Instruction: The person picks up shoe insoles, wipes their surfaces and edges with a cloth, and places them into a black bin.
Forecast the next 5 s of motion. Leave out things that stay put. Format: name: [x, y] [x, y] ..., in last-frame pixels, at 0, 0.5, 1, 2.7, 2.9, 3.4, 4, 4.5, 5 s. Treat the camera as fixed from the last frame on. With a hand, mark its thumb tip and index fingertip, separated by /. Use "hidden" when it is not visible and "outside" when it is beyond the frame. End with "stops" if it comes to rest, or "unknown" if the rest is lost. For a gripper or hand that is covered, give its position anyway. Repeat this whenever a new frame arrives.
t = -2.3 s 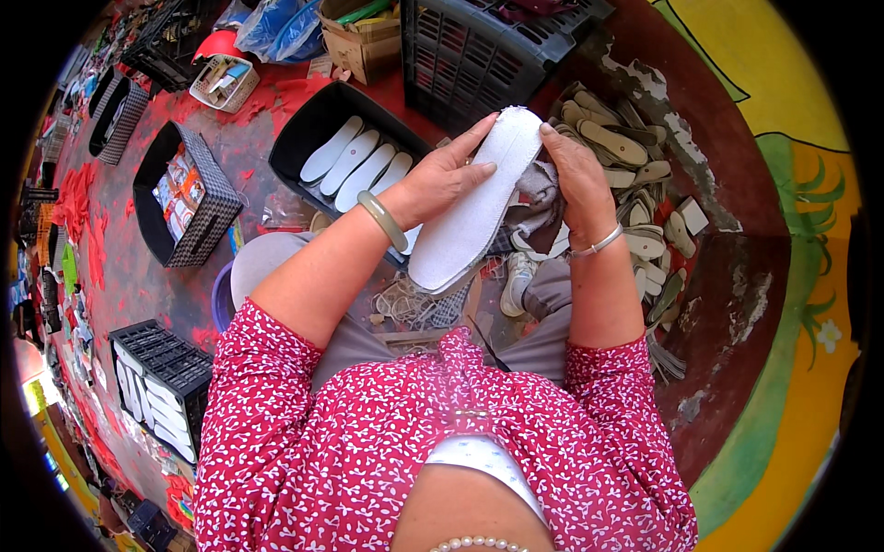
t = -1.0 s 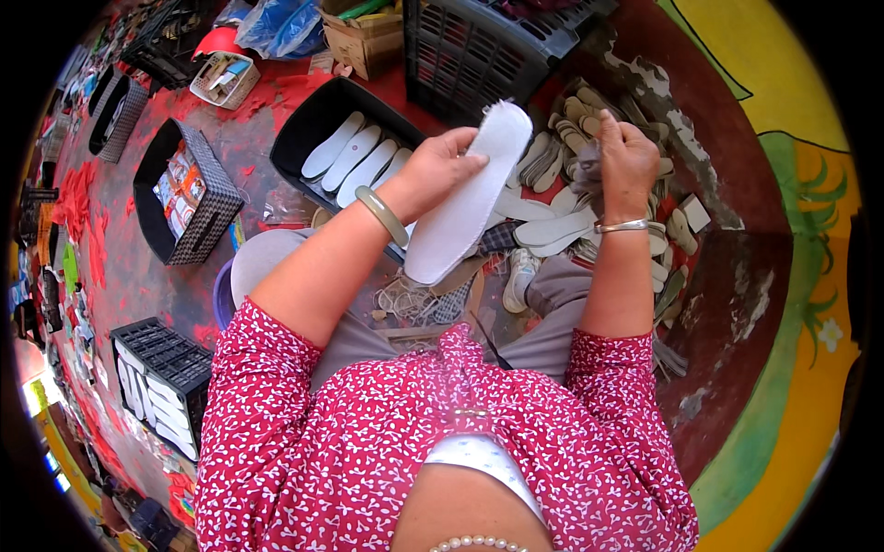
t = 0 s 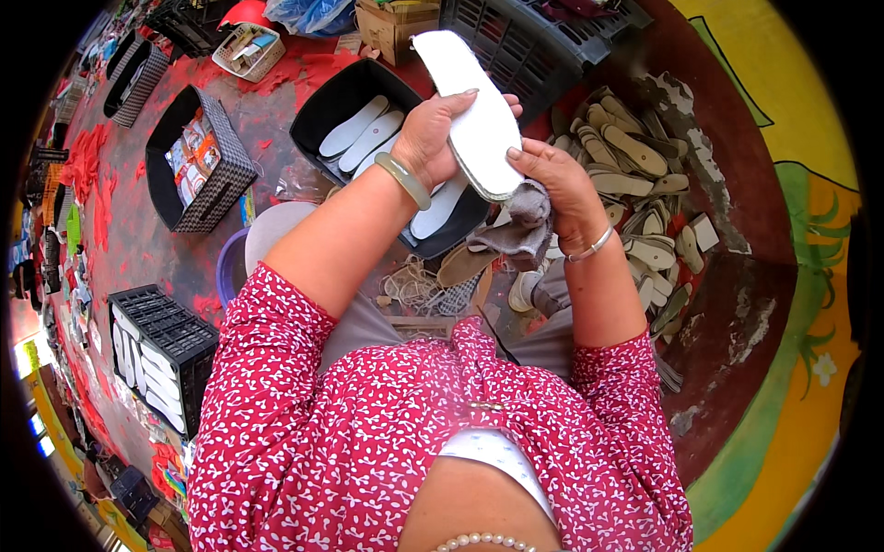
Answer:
stack of white insoles: [472, 117] [455, 92] [453, 95] [482, 114] [511, 158] [500, 141] [501, 139] [448, 100] [434, 91]
gray cloth: [519, 228] [503, 232] [499, 231] [517, 155] [536, 148] [529, 136] [548, 122] [479, 163] [513, 221]
left hand: [472, 88]/[494, 85] [442, 58]/[470, 51] [448, 65]/[468, 49] [493, 90]/[498, 80] [534, 153]/[548, 126] [515, 116]/[526, 106] [516, 110]/[533, 100] [436, 77]/[451, 77] [419, 64]/[418, 59]
right hand: [510, 154]/[491, 151] [492, 168]/[475, 161] [491, 176]/[474, 158] [535, 146]/[550, 113] [563, 130]/[572, 118] [545, 145]/[550, 128] [554, 111]/[552, 91] [500, 183]/[484, 156] [511, 138]/[511, 138]

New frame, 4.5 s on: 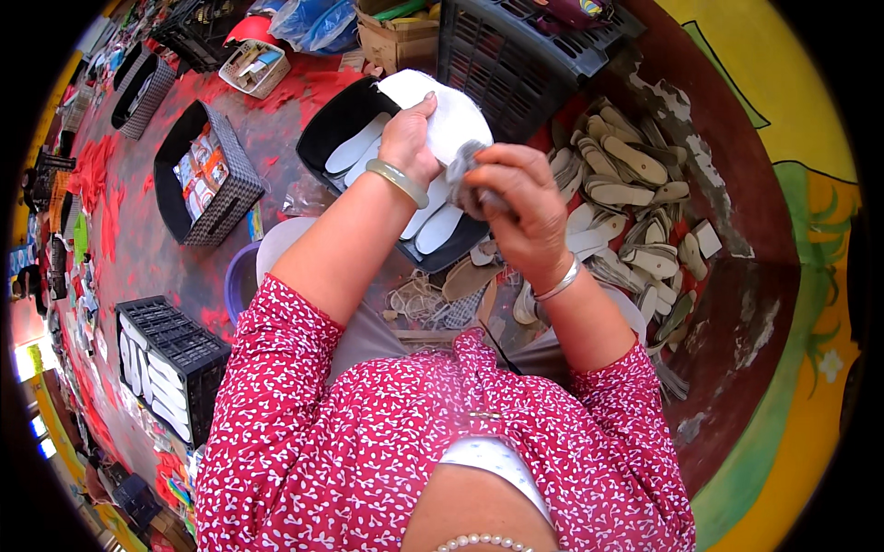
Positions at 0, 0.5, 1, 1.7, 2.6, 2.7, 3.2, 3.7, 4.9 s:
stack of white insoles: [445, 117] [430, 109] [424, 109] [435, 92] [498, 165] [488, 154] [500, 171] [432, 118] [512, 196]
gray cloth: [472, 179] [509, 234] [500, 255] [483, 267] [540, 121] [510, 123] [531, 102] [446, 205] [599, 159]
left hand: [432, 95]/[448, 94] [415, 84]/[414, 78] [358, 36]/[383, 28] [389, 52]/[454, 55] [504, 119]/[514, 132] [483, 103]/[496, 116] [500, 124]/[516, 131] [412, 72]/[429, 87] [523, 161]/[533, 176]
right hand: [494, 198]/[476, 173] [504, 153]/[505, 154] [499, 174]/[482, 169] [489, 183]/[474, 180] [539, 130]/[544, 98] [524, 151]/[514, 119] [558, 111]/[552, 89] [465, 247]/[448, 239] [611, 157]/[607, 144]

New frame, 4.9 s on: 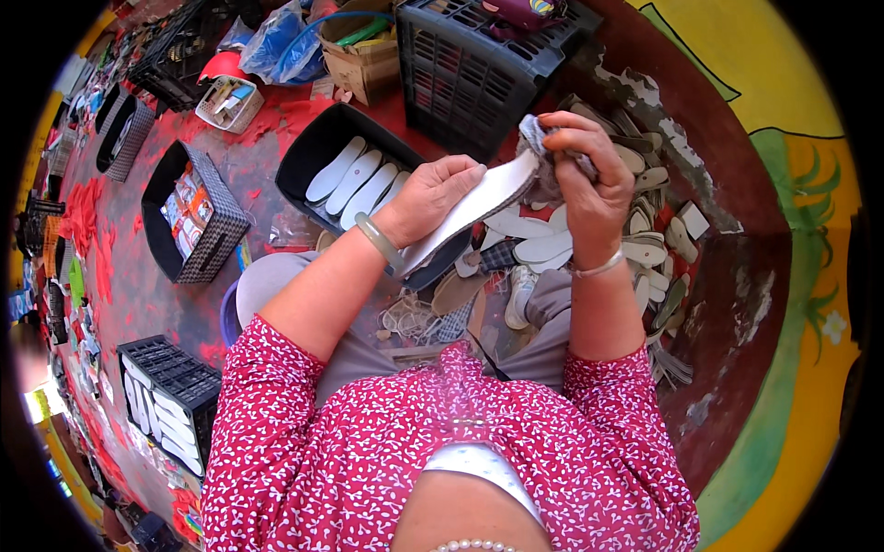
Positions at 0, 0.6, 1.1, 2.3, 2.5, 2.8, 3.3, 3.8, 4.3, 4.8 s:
stack of white insoles: [472, 207] [443, 202] [468, 192] [402, 129] [395, 129] [401, 128] [452, 150] [405, 205] [428, 241] [424, 236]
gray cloth: [548, 159] [508, 224] [530, 194] [433, 220] [474, 185] [506, 180] [481, 214] [513, 247] [480, 283] [451, 272]
left hand: [478, 171]/[491, 184] [460, 177]/[481, 201] [473, 161]/[485, 153] [376, 122]/[390, 115] [364, 116]/[376, 109] [375, 107]/[389, 100] [449, 132]/[459, 123] [406, 197]/[401, 194] [421, 237]/[414, 241] [415, 239]/[418, 240]
right hand: [561, 154]/[553, 143] [498, 165]/[481, 169] [541, 127]/[528, 133] [438, 253]/[428, 248] [507, 190]/[490, 171] [531, 171]/[521, 159] [474, 148]/[468, 143] [504, 188]/[496, 178] [479, 259]/[470, 242] [460, 265]/[453, 245]

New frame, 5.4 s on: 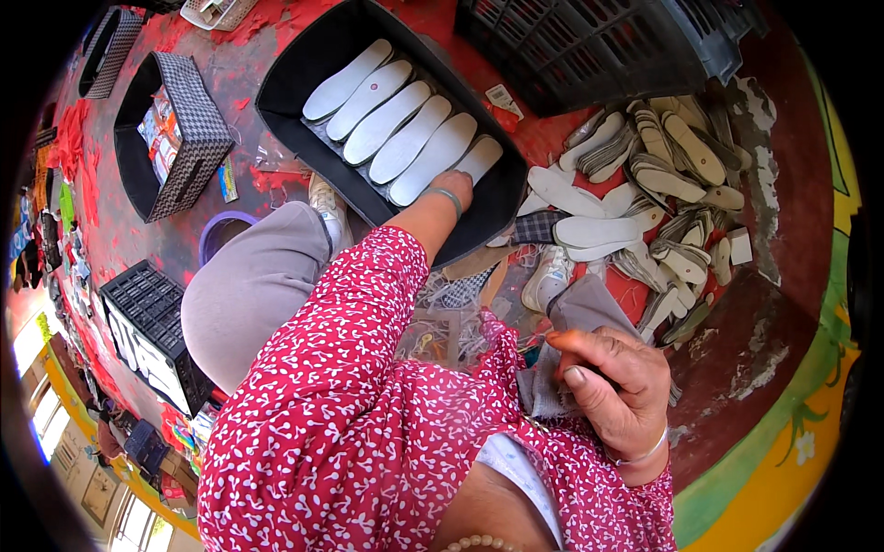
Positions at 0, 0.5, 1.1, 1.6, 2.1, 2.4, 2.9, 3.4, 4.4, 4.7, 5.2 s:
gray cloth: [550, 382] [545, 388] [718, 351] [583, 269] [561, 232] [582, 242] [685, 375] [623, 446] [629, 378] [644, 333] [629, 309]
stack of white insoles with gray backing: [599, 230] [599, 230] [599, 230] [599, 230] [591, 220] [618, 227] [736, 403] [672, 486] [717, 445] [677, 316] [655, 289]
left hand: [469, 190]/[462, 186] [463, 192]/[457, 188] [443, 185]/[438, 179] [474, 218]/[471, 204] [483, 211]/[477, 195] [481, 214]/[473, 201] [616, 203]/[617, 193] [690, 251]/[700, 302] [673, 289]/[683, 262] [665, 222]/[679, 197] [663, 242]/[675, 190]
right hand: [563, 378]/[562, 339] [560, 384]/[559, 343] [774, 349]/[779, 316] [589, 250]/[583, 250] [586, 204]/[580, 210] [620, 212]/[609, 209] [708, 346]/[705, 326] [694, 461]/[680, 433] [746, 377]/[714, 378] [701, 273]/[679, 249] [669, 244]/[663, 214]

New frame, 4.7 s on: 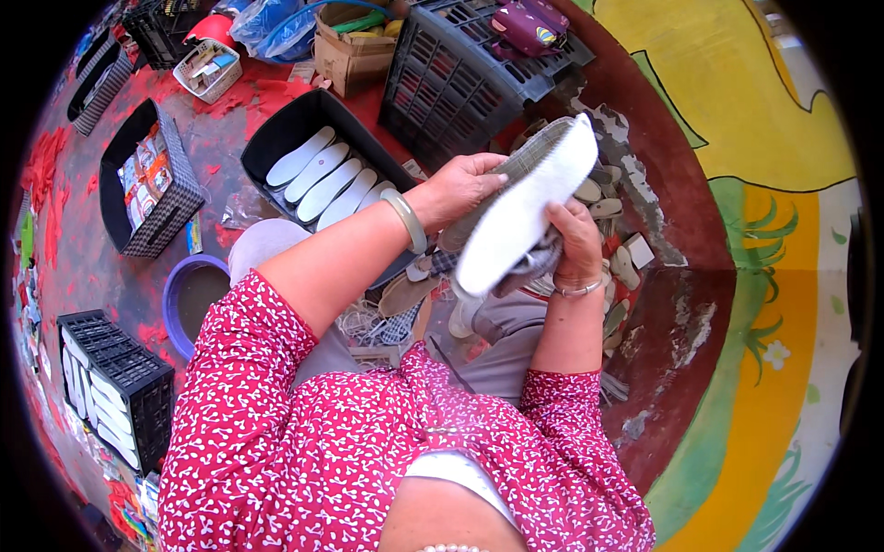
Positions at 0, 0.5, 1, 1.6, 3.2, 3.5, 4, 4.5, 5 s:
gray cloth: [532, 262] [517, 254] [554, 230] [546, 241] [519, 245] [522, 243] [523, 246] [520, 261] [534, 238]
stack of white insoles with gray backing: [525, 204] [507, 198] [527, 196] [543, 183] [463, 223] [469, 226] [467, 240] [451, 247] [477, 160]
left hand: [512, 178]/[523, 169] [514, 189]/[521, 169] [494, 214]/[515, 179] [463, 185]/[499, 172] [452, 226]/[470, 197] [453, 231]/[470, 202] [458, 236]/[473, 209] [452, 239]/[478, 214] [393, 102]/[434, 108]
right hand: [551, 203]/[533, 198] [524, 196]/[519, 187] [591, 188]/[591, 175] [580, 207]/[585, 194] [532, 188]/[535, 172] [534, 192]/[534, 188] [534, 191]/[532, 184] [519, 202]/[508, 196] [563, 185]/[549, 176]

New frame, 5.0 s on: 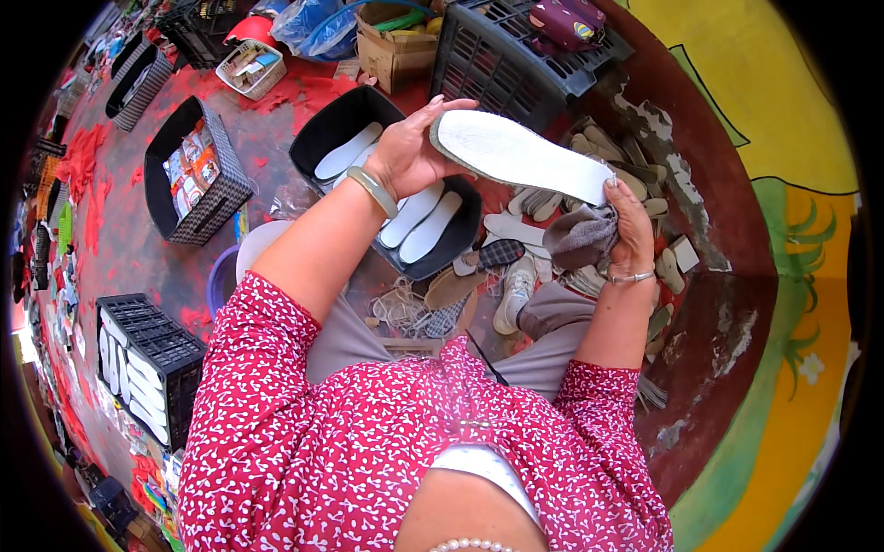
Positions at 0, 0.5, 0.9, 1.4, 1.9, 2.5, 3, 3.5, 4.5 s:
gray cloth: [580, 236] [572, 237] [572, 236] [565, 231] [537, 238] [479, 252] [488, 253] [496, 255] [499, 261]
stack of white insoles with gray backing: [522, 155] [520, 155] [518, 155] [513, 158] [489, 134] [443, 119] [457, 125] [456, 131] [459, 142]
left hand: [437, 97]/[478, 103] [425, 97]/[461, 102] [417, 100]/[452, 104] [440, 107]/[459, 108] [406, 68]/[437, 65] [437, 71]/[452, 66] [482, 113]/[475, 85] [460, 115]/[484, 75] [443, 77]/[444, 66]
right hand: [609, 182]/[595, 173] [619, 173]/[592, 158] [612, 174]/[589, 158] [600, 176]/[588, 162] [569, 185]/[555, 164] [495, 186]/[480, 173] [463, 210]/[487, 172] [497, 191]/[474, 186] [493, 206]/[476, 191]

